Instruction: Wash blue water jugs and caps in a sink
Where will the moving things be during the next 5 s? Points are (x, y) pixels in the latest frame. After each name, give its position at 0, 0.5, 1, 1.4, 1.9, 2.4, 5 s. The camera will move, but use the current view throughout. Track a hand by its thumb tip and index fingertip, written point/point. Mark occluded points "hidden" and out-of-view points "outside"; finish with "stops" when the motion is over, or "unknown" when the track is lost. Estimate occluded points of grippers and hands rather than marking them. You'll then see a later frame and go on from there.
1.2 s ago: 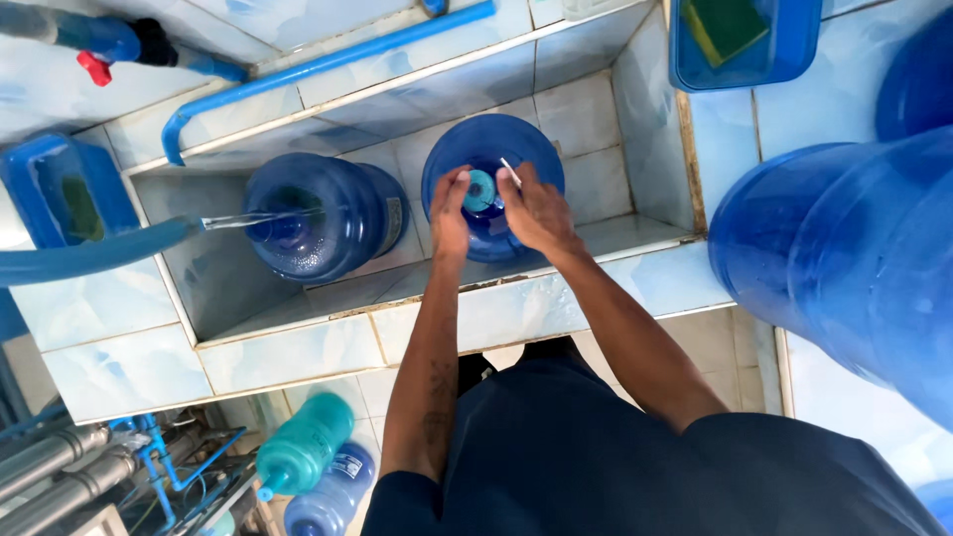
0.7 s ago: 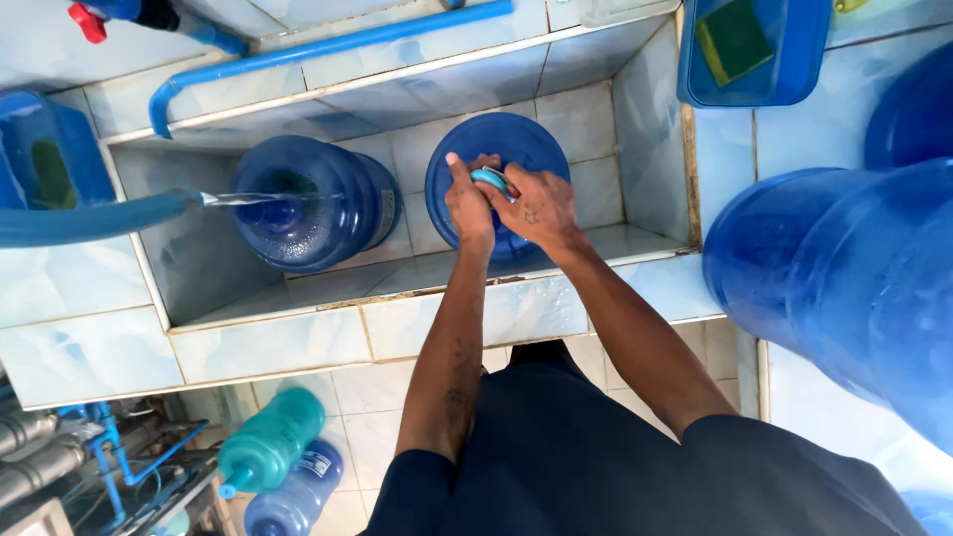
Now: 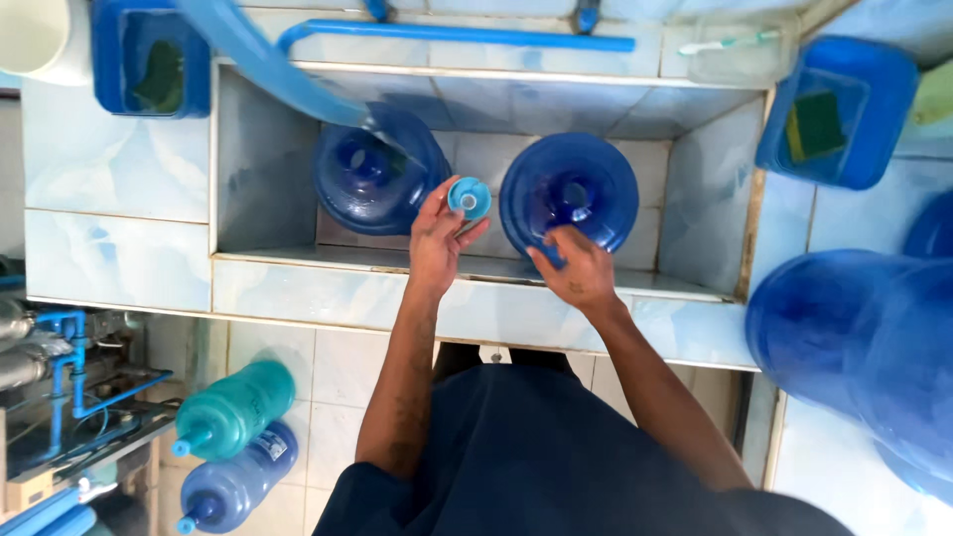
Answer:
light blue jug cap: (469, 198) (434, 138) (412, 148) (407, 134) (409, 132) (407, 133) outside
thin metal pick tool: (547, 246) (512, 286) (438, 136) (424, 135) hidden hidden outside
left hand: (466, 206)/(457, 179) (437, 131)/(421, 119) (411, 157)/(400, 130) (405, 147)/(394, 127) (410, 140)/(399, 119) (390, 141)/(392, 117) (459, 359)/(452, 326)
right hand: (527, 251)/(544, 247) (500, 295)/(515, 294) (426, 151)/(435, 152) (415, 141)/(428, 155) (412, 141)/(421, 157) (414, 148)/(414, 162) outside

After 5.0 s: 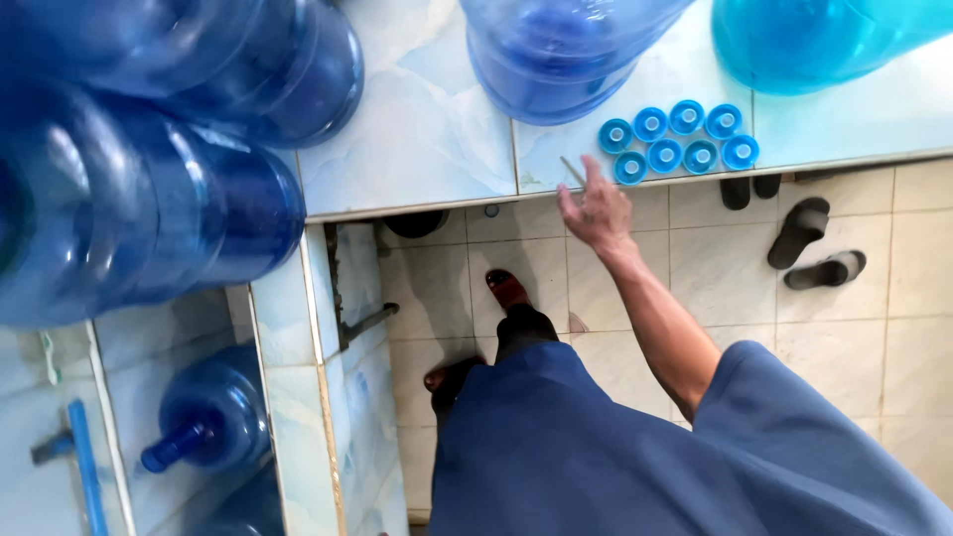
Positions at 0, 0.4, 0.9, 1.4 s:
thin metal pick tool: (573, 173) (418, 306) (277, 360) (274, 368)
left hand: (359, 509)/(337, 513) outside outside outside
right hand: (557, 192)/(575, 162) (436, 309)/(425, 303) (289, 356)/(282, 357) (259, 363)/(254, 359)

